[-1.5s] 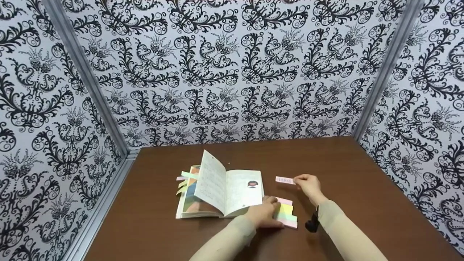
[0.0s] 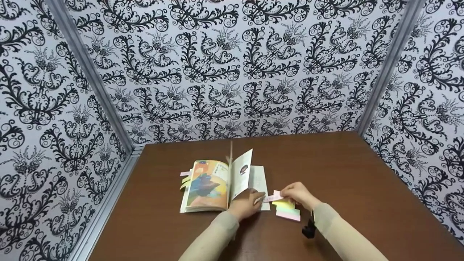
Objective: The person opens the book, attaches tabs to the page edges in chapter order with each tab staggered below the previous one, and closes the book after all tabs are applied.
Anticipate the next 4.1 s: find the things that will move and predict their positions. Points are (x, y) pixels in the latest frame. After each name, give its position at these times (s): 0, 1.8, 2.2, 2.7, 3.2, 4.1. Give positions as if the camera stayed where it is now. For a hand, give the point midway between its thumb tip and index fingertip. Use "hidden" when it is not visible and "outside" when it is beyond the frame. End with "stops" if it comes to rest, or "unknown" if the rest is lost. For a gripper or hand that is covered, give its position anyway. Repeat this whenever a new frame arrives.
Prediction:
left hand: (264, 200) (264, 207) (266, 208) (256, 208) (237, 206) (230, 204)
right hand: (282, 198) (270, 198) (270, 200) (263, 200) (261, 203) (237, 199)

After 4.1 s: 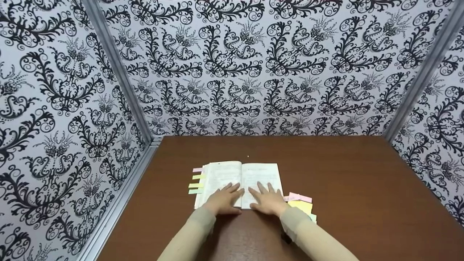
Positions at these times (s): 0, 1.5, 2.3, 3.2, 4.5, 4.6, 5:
illustrated paperback book: (240, 186) (240, 178) (242, 174) (259, 169) (259, 178) stops
left hand: (244, 202) (232, 194) (230, 174) (267, 181) (266, 198) stops

